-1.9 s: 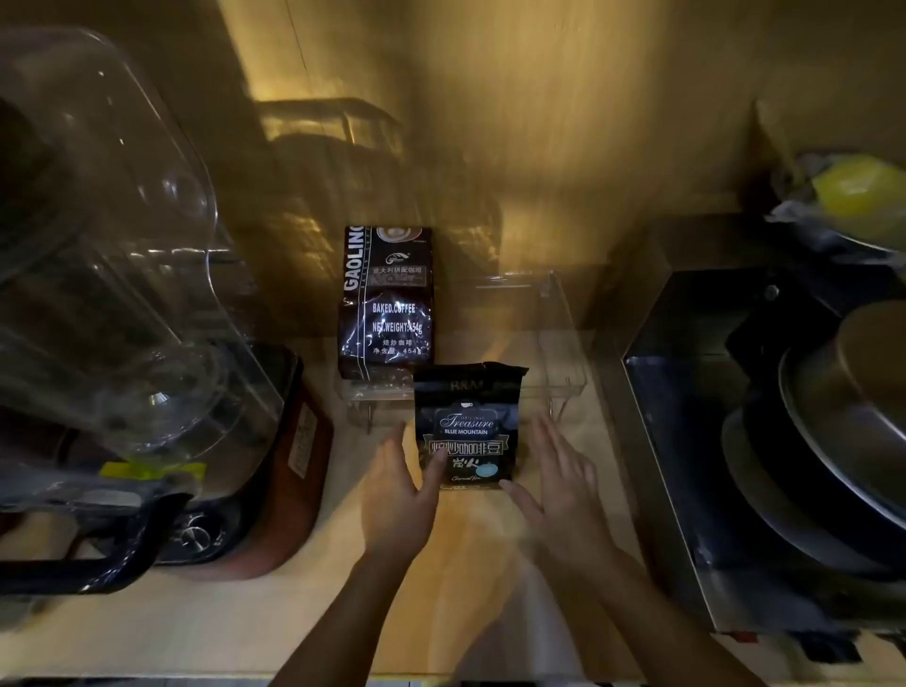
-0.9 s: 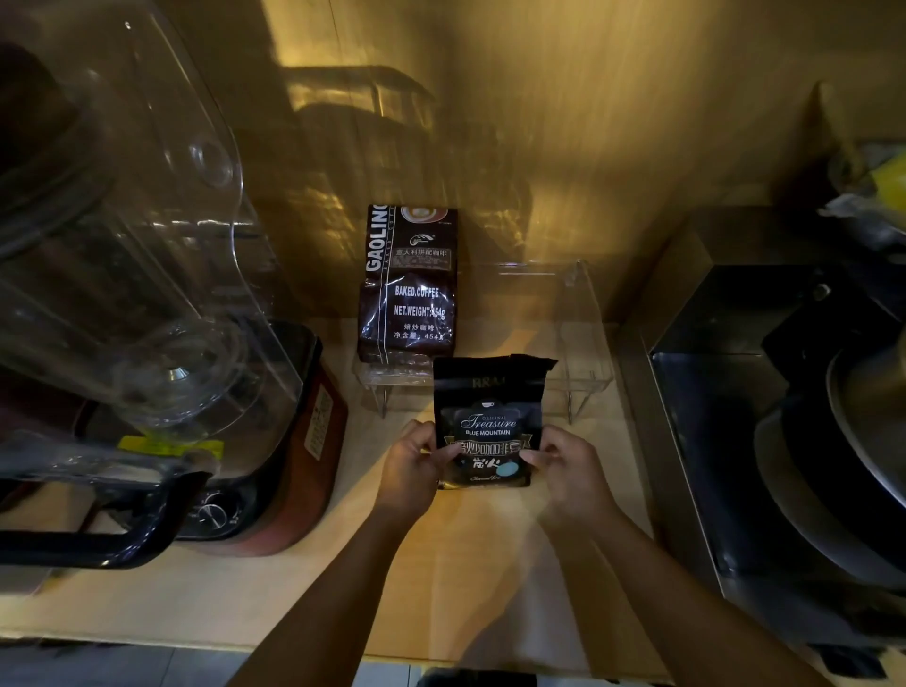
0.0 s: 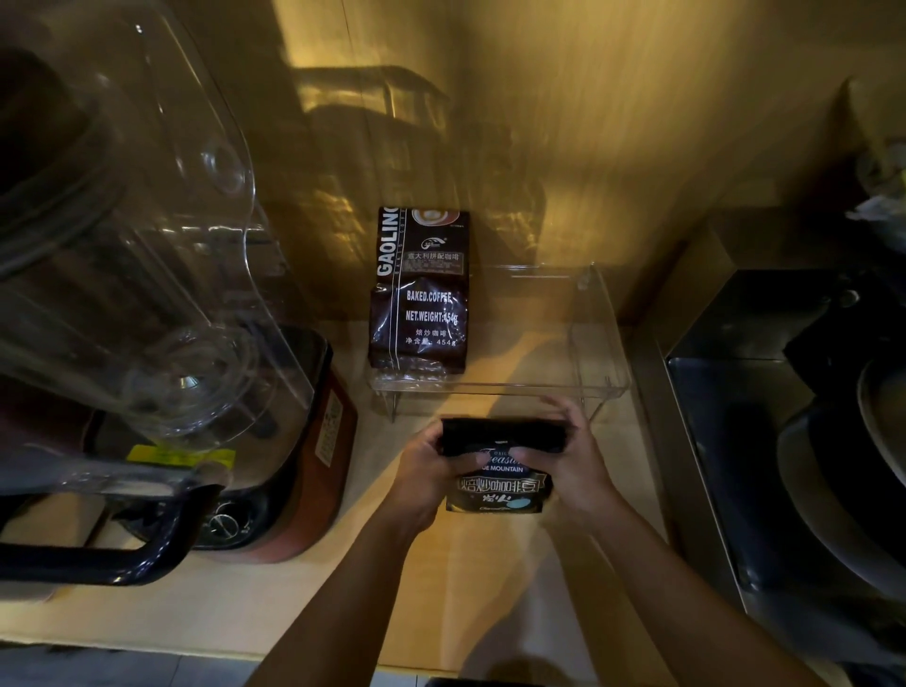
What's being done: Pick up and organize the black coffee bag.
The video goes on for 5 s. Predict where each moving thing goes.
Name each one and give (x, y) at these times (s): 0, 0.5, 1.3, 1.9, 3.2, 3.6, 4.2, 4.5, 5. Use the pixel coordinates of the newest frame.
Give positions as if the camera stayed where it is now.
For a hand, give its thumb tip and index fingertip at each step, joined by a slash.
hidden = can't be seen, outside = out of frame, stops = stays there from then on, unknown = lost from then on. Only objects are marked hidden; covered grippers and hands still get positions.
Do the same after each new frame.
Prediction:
black Blue Mountain coffee bag: (498, 466) (504, 467) (495, 465) (493, 468) (511, 478) (513, 479) (494, 475) (496, 473) (515, 481)
left hand: (487, 461)/(477, 420) (496, 457)/(494, 437) (457, 425)/(475, 434) (461, 441)/(461, 432) (513, 430)/(523, 434) (520, 421)/(529, 422) (468, 429)/(458, 436) (469, 426)/(455, 429) (517, 428)/(510, 434)
right hand: (511, 455)/(531, 408) (510, 447)/(512, 429) (561, 426)/(540, 431) (538, 449)/(537, 427) (533, 476)/(544, 483) (527, 437)/(522, 421) (536, 423)/(537, 429) (539, 422)/(542, 429) (549, 427)/(551, 436)

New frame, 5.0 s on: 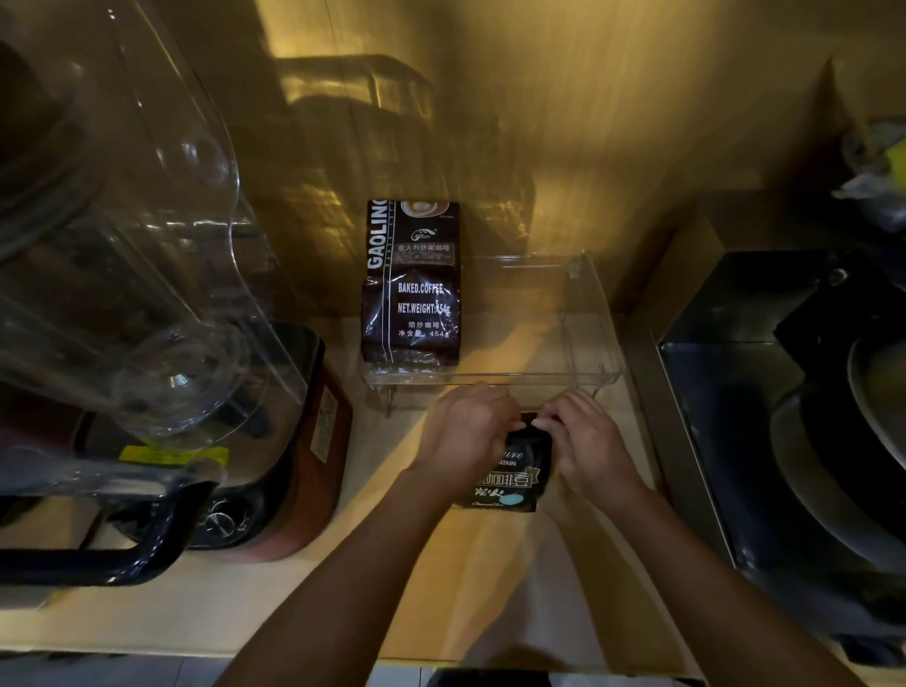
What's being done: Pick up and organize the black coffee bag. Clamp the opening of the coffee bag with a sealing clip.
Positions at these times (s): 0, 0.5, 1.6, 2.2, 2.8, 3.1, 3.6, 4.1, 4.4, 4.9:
black Blue Mountain coffee bag: (511, 469) (490, 456) (488, 450) (503, 454) (496, 470) (507, 469) (508, 471) (510, 471) (511, 473) (512, 481)
light blue sealing clip: hidden (627, 538) (627, 538) hidden hidden hidden hidden (616, 505) (619, 510) (589, 462)
left hand: (512, 417)/(506, 422) (452, 406)/(438, 414) (433, 412)/(440, 417) (491, 439)/(504, 413) (513, 420)/(474, 428) (511, 432)/(519, 421) (516, 417)/(524, 420) (517, 417)/(521, 419) (516, 417)/(522, 415) (544, 448)/(532, 428)
right hand: (544, 414)/(546, 424) (537, 405)/(546, 412) (538, 401)/(541, 411) (532, 404)/(537, 417) (533, 407)/(537, 419) (541, 407)/(550, 425) (556, 416)/(556, 420) (586, 503)/(618, 497) (609, 514)/(617, 510) (561, 454)/(565, 450)

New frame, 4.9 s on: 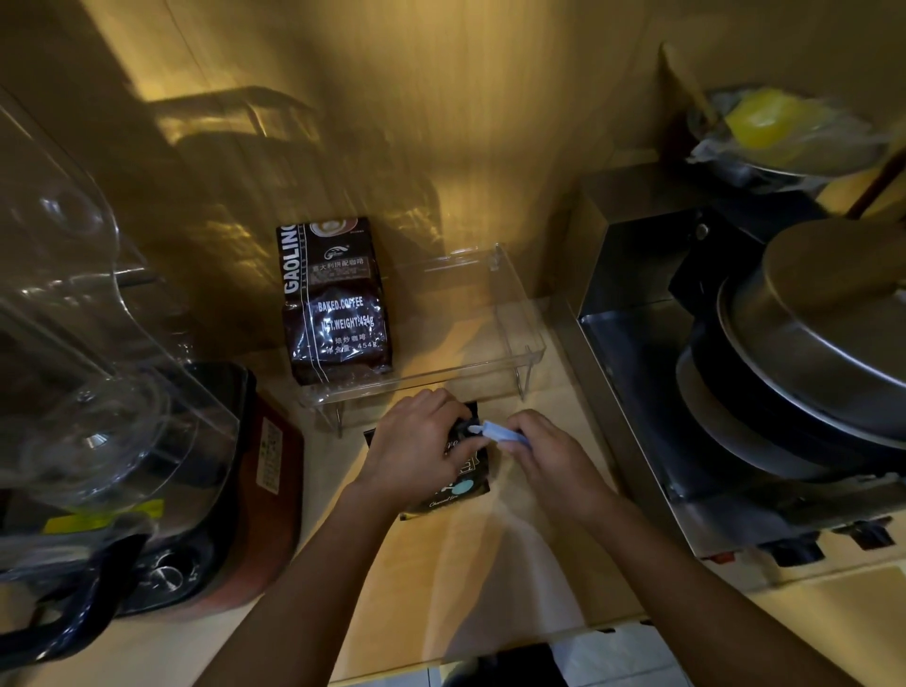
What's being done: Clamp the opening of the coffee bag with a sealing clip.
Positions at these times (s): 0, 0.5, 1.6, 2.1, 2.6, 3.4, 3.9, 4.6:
light blue sealing clip: (511, 436) (506, 443) (516, 433) (514, 412) (492, 403) (472, 399) (481, 394) (448, 404)
left hand: (483, 434)/(470, 417) (468, 421)/(463, 419) (461, 405)/(464, 413) (450, 409)/(456, 407) (463, 414)/(459, 404) (457, 403)/(457, 400) stops
right hand: (501, 436)/(504, 432) (495, 450)/(509, 433) (515, 452)/(517, 442) (520, 431)/(522, 421) (508, 419)/(489, 380) (479, 414)/(475, 385) (501, 407)/(497, 395) (486, 415)/(485, 399)

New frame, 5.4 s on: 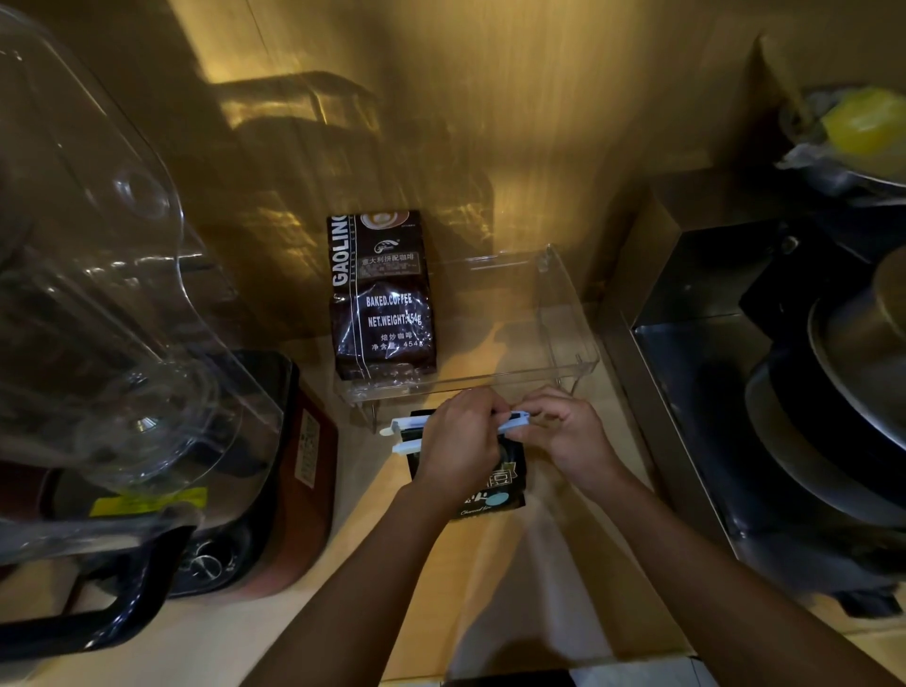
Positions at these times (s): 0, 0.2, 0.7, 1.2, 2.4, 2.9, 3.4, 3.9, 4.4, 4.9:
black Blue Mountain coffee bag: (493, 475) (492, 475) (478, 475) (478, 472) (483, 476) (480, 478) (473, 472) (472, 474) (466, 467) (461, 471)
left hand: (492, 414)/(502, 415) (497, 410)/(503, 413) (475, 410)/(473, 415) (488, 426)/(484, 403) (486, 428)/(490, 412) (477, 429)/(482, 414) (463, 431)/(461, 410) (463, 432)/(460, 417) (430, 437)/(420, 423) (429, 434)/(421, 423)
right hand: (506, 432)/(504, 415) (507, 433)/(507, 417) (511, 435)/(511, 418) (514, 434)/(514, 415) (501, 430)/(503, 424) (503, 429)/(503, 421) (491, 428)/(496, 410) (485, 425)/(499, 424) (489, 423)/(495, 410) (466, 426)/(477, 417)

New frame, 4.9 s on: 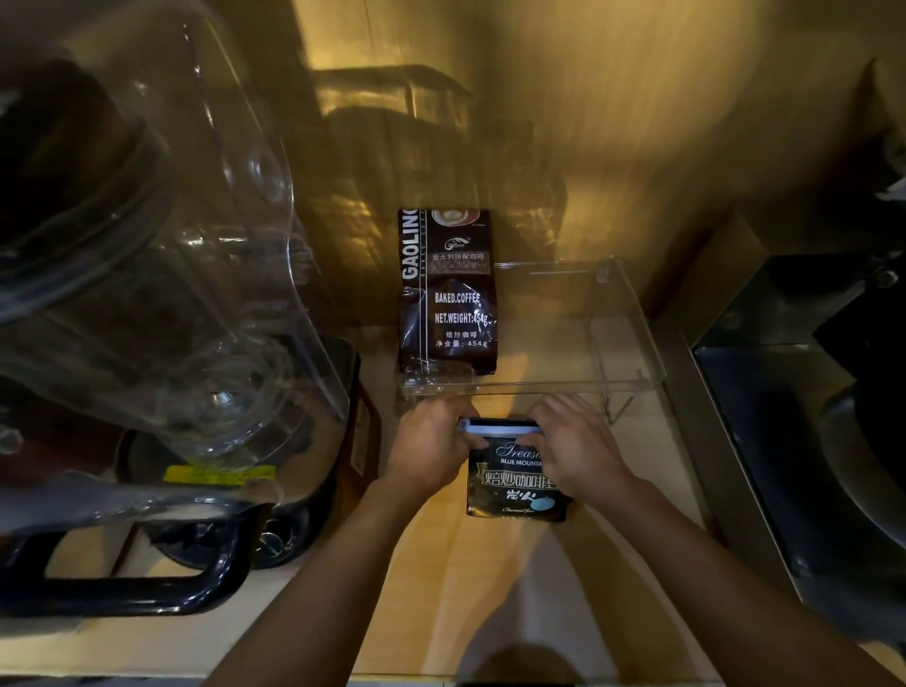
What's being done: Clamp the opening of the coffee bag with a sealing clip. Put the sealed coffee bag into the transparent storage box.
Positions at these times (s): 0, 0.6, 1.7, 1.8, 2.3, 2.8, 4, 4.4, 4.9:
black Blue Mountain coffee bag: (515, 476) (511, 480) (510, 487) (509, 488) (511, 484) (521, 477) (547, 442) (597, 323) (593, 248)
light blue sealing clip: (515, 429) (517, 426) (523, 430) (524, 431) (525, 430) (521, 429) (546, 387) (602, 243) (593, 184)
left hand: (486, 436)/(479, 423) (484, 437)/(477, 425) (470, 431)/(474, 433) (465, 434)/(475, 432) (467, 443)/(466, 421) (495, 456)/(463, 404) (535, 503)/(509, 422) (572, 388)/(536, 309) (566, 295)/(534, 262)
right hand: (523, 431)/(534, 423) (508, 440)/(509, 433) (493, 438)/(482, 425) (501, 444)/(490, 434) (476, 433)/(480, 417) (494, 439)/(507, 392) (551, 500)/(562, 428) (595, 381)/(621, 309) (592, 298)/(615, 239)

